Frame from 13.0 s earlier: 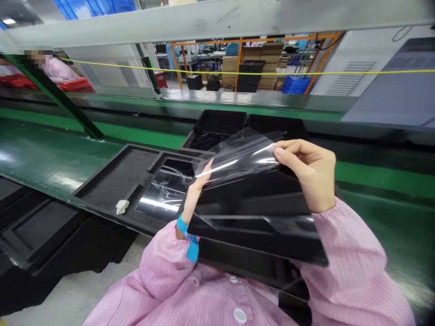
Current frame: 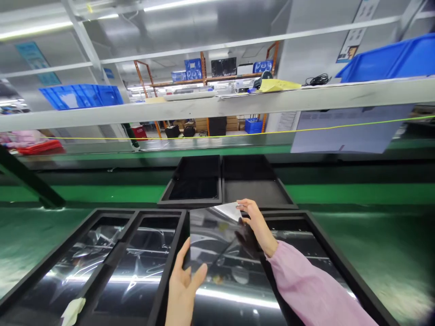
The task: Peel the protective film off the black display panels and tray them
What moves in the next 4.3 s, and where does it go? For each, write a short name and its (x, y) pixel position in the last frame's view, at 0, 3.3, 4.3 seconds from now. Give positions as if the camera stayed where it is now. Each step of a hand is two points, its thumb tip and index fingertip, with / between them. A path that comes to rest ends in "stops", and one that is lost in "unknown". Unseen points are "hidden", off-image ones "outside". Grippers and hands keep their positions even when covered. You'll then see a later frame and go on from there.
black display panel with clear film: (228, 267) (242, 269) (220, 271)
left hand: (207, 259)/(187, 238) (201, 237)/(191, 216) (181, 229)/(175, 216)
right hand: (248, 205)/(240, 206) (244, 207)/(251, 215) (227, 208)/(225, 212)

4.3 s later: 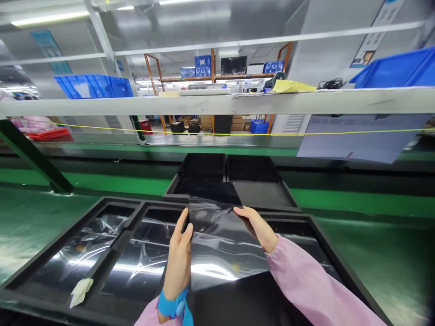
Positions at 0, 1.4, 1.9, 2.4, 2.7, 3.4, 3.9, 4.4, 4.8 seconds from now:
black display panel with clear film: (228, 263) (255, 191) stops
white printed paper form: (251, 93) (251, 93) (251, 93) (264, 85) (275, 120) (261, 272) (308, 250) (317, 266) (316, 265)
blue-capped ballpoint pen: hidden (277, 92) (277, 92) (301, 99) (328, 107) (334, 289) outside (377, 245) (337, 237)
right hand: (234, 205)/(232, 209) (309, 88)/(307, 91) (298, 84)/(295, 77) (286, 81)/(276, 82) (290, 130)/(280, 137) (325, 325)/(306, 318) (413, 281)/(379, 262) (408, 240)/(349, 224) (331, 226)/(319, 222)

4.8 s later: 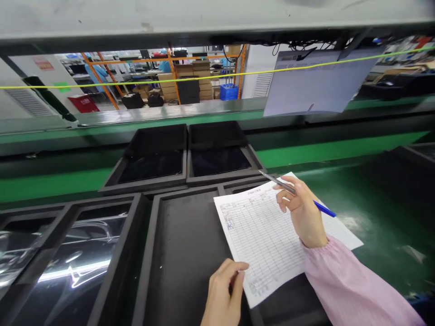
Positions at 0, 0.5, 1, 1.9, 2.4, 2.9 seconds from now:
white printed paper form: (275, 235) (282, 227) (281, 226) (287, 231) stops
blue-capped ballpoint pen: (298, 194) (286, 218) (292, 222) (291, 221) (293, 204) (294, 211)
left hand: (242, 271)/(251, 270) (253, 283)/(254, 258) (251, 278)/(240, 244) (264, 297)/(257, 255) outside/(278, 273) outside/(275, 276)
right hand: (292, 184)/(281, 182) (257, 199)/(254, 200) (262, 195)/(254, 199) (258, 197)/(251, 200) (256, 202)/(262, 217) (255, 205)/(264, 215)

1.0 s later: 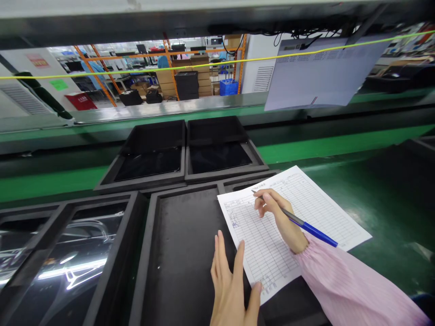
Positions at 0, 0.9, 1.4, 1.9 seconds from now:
white printed paper form: (285, 226) (293, 232) stops
blue-capped ballpoint pen: (296, 220) (295, 219) (297, 202) (298, 209)
left hand: (252, 279)/(241, 242) (266, 298)/(258, 254) outside/(280, 273) outside/(277, 276)
right hand: (263, 192)/(255, 196) (259, 194)/(252, 197) (258, 200)/(263, 215) (257, 202)/(266, 213)

